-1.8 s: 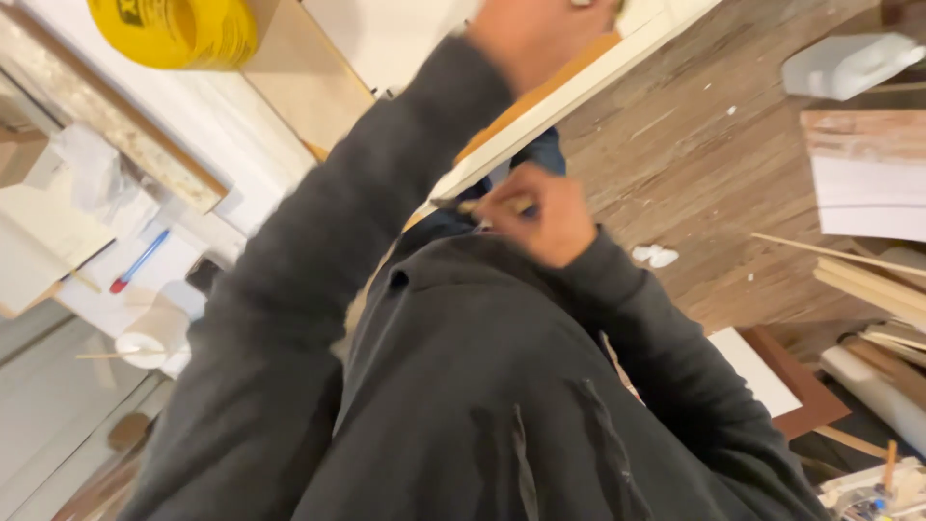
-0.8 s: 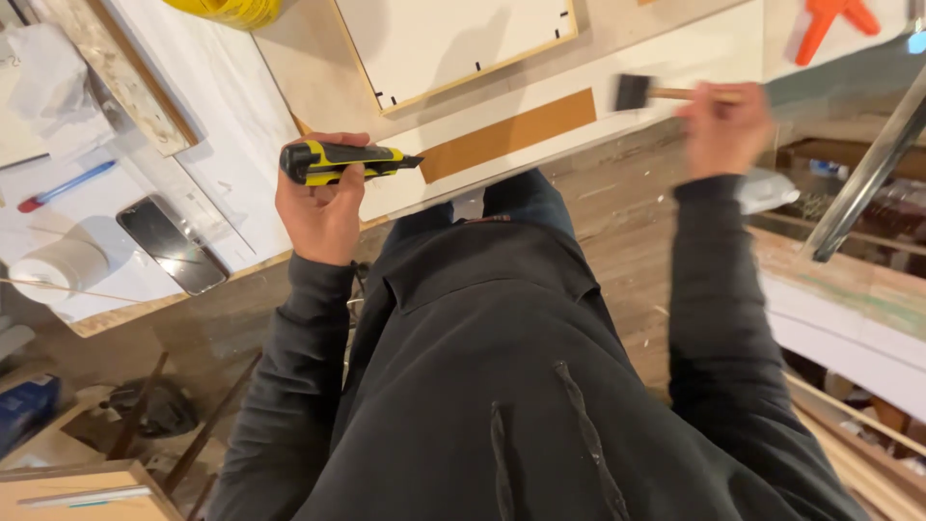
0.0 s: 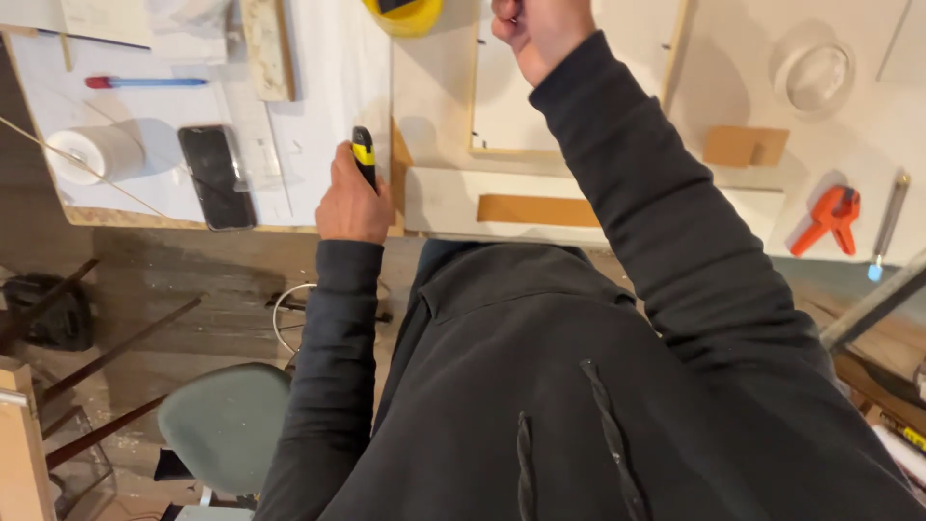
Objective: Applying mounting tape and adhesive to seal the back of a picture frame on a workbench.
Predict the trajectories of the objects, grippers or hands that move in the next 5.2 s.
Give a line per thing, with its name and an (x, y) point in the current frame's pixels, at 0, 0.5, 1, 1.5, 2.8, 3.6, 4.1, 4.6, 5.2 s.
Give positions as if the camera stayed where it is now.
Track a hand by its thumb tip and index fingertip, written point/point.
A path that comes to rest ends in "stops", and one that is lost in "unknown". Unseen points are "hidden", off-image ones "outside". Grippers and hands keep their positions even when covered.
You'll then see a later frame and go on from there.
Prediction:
yellow and black utility knife: (365, 162) (372, 155) (332, 169) stops
brown paper tape strip: (541, 211) (541, 211) (556, 214) (546, 202) (530, 122) stops
left hand: (381, 179)/(345, 142) (387, 176)/(360, 141) (472, 215)/(482, 204) (486, 200)/(484, 196) (445, 139)/(424, 117) (448, 144)/(424, 122) (445, 145)/(418, 126) (509, 210)/(489, 153) (512, 210)/(489, 153)
right hand: outside (618, 19)/(628, 42) (698, 215)/(701, 214) (587, 233)/(605, 204) (608, 135)/(617, 144) stops

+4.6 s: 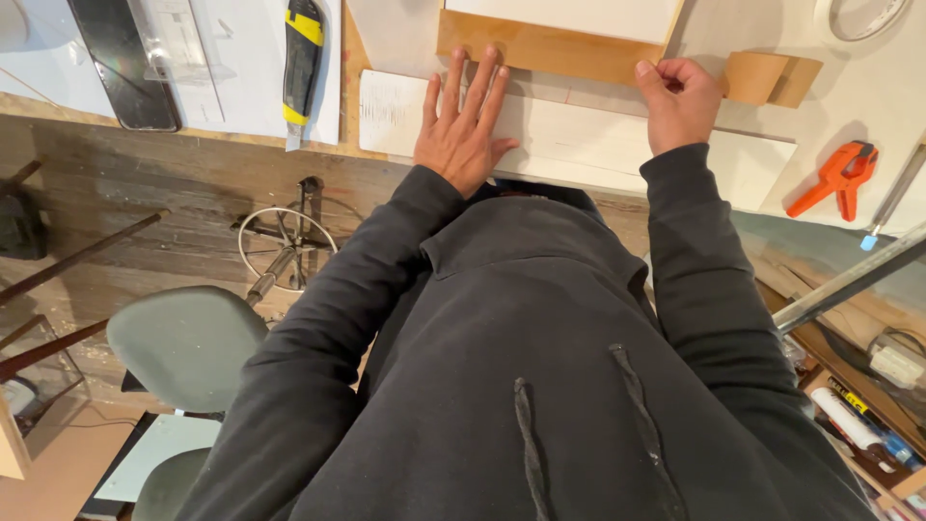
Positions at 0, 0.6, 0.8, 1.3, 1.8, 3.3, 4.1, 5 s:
brown paper tape strip: (550, 49) (549, 47) (552, 49) (556, 51) (565, 50) (584, 53) (588, 54) (536, 59)
left hand: (513, 145)/(501, 66) (517, 145)/(502, 67) (514, 142)/(500, 65) (513, 140)/(501, 65) (538, 152)/(540, 76) (587, 166)/(618, 101) (590, 167)/(618, 106) (493, 71)/outside
right hand: (643, 64)/(651, 75) (645, 61)/(651, 74) (646, 63)/(653, 74) (650, 68)/(657, 79) (653, 72)/(664, 79) (663, 74)/(676, 90) (665, 85)/(699, 88) (598, 160)/(597, 112)

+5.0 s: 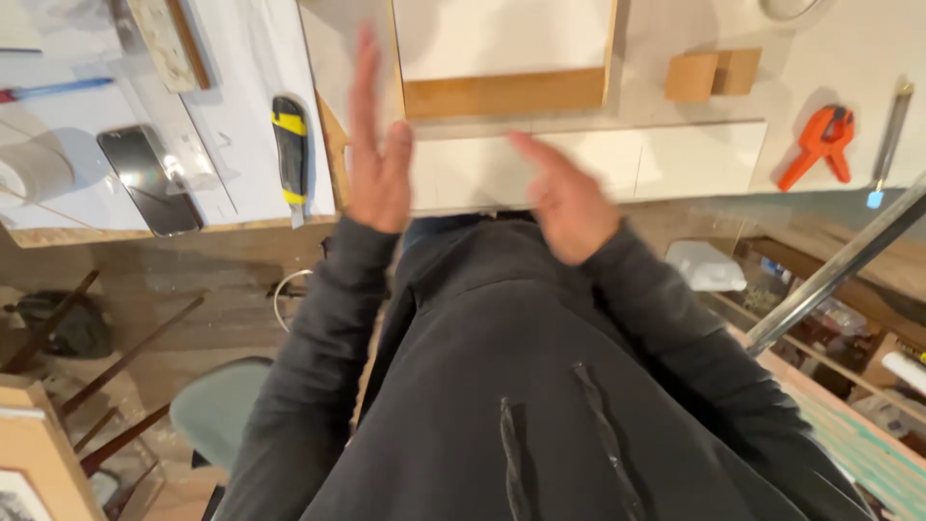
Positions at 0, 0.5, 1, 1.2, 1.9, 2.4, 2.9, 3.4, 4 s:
left hand: (418, 129)/(380, 57) (584, 427)/(660, 54) (236, 289)/outside unknown
right hand: (541, 176)/(529, 134) (611, 442)/outside (454, 508)/outside unknown

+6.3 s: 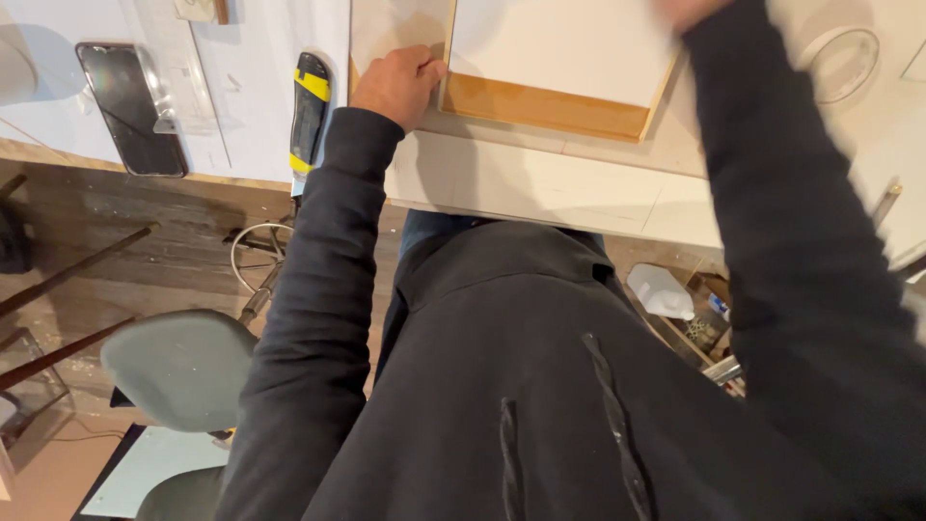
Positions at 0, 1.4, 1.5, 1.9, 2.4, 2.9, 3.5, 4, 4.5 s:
brown wooden block: hidden (474, 102) (475, 98) (483, 109) (519, 118) (633, 140) (631, 129) (579, 119) (555, 124)
left hand: (442, 63)/(427, 79) (456, 114)/(471, 82) (457, 107)/(472, 77) (459, 110)/(470, 82) (506, 118)/(504, 103) (613, 143)/(619, 127) (615, 128)/(622, 113) (553, 101)/(557, 81) (400, 38)/(393, 59)

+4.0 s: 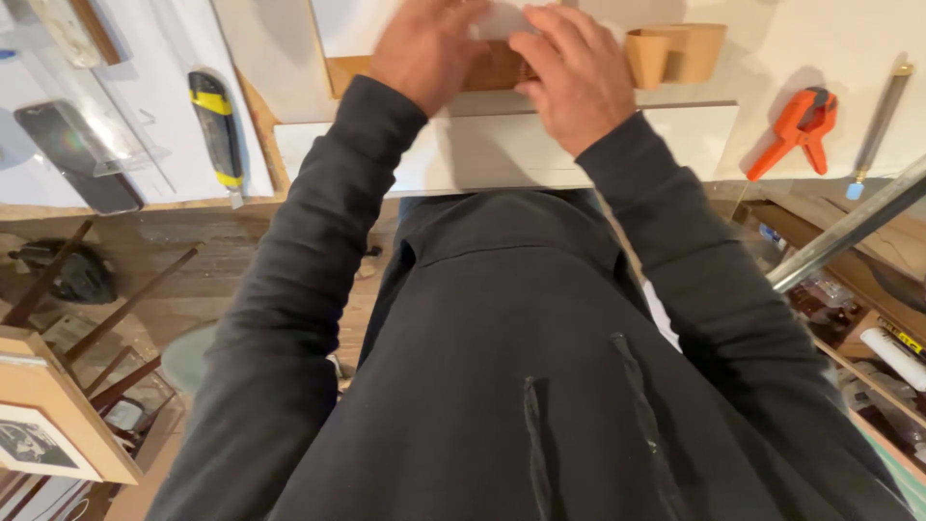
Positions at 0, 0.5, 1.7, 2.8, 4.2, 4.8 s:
brown wooden block: (499, 62) (471, 75) (374, 84) (474, 75) (386, 98) (349, 107)
left hand: (472, 49)/(468, 26) (292, 27)/(297, 51) (300, 30)/(302, 55) (292, 35)/(300, 59) (289, 32)/(294, 63) (289, 31)/(292, 57)
right hand: (524, 87)/(519, 38) (494, 98)/(479, 72) (400, 110)/(382, 74) (496, 100)/(485, 65) (399, 116)/(368, 95) (393, 117)/(358, 98)

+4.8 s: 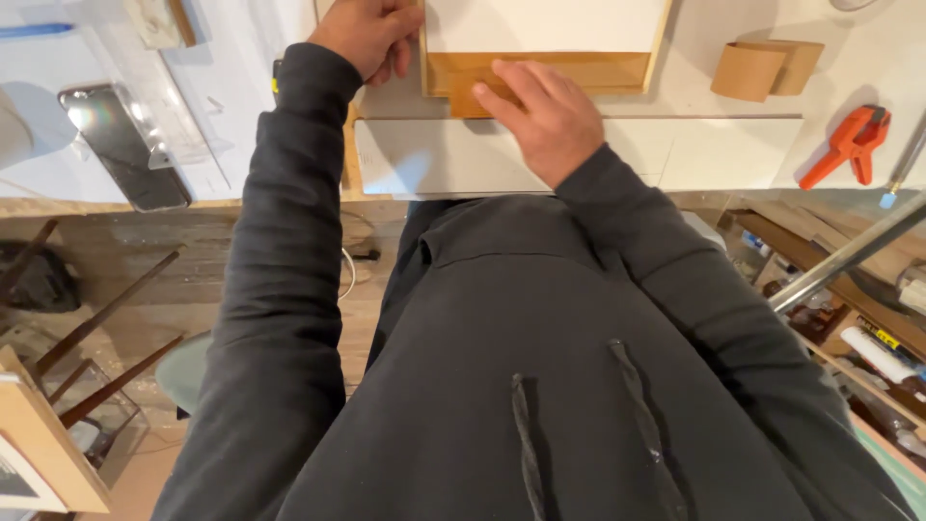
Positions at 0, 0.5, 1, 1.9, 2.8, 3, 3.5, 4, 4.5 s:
brown paper tape strip: (572, 71) (572, 71) (572, 71) (594, 107) outside (677, 1) stops
wooden picture frame with white backing: (544, 29) (544, 29) (544, 29) outside outside outside stops
brown wooden block: (480, 95) outside hidden hidden hidden hidden hidden hidden hidden
roll of brown paper tape: (765, 69) (765, 69) (765, 69) (765, 69) (765, 69) (765, 69) (765, 69) (837, 52) (565, 106)
left hand: (414, 14)/(410, 40) (419, 12)/(415, 39) (412, 1)/(418, 25) outside (464, 28)/outside (423, 53)/(420, 48) (433, 74)/(426, 72) (443, 73)/(428, 71) (515, 131)/(517, 72)
right hand: (524, 108)/(494, 86) (644, 15)/outside outside (587, 152)/(570, 140) (669, 18)/outside (671, 74)/(681, 64) (845, 114)/(879, 58) (786, 73)/(853, 29) (558, 134)/(579, 76)

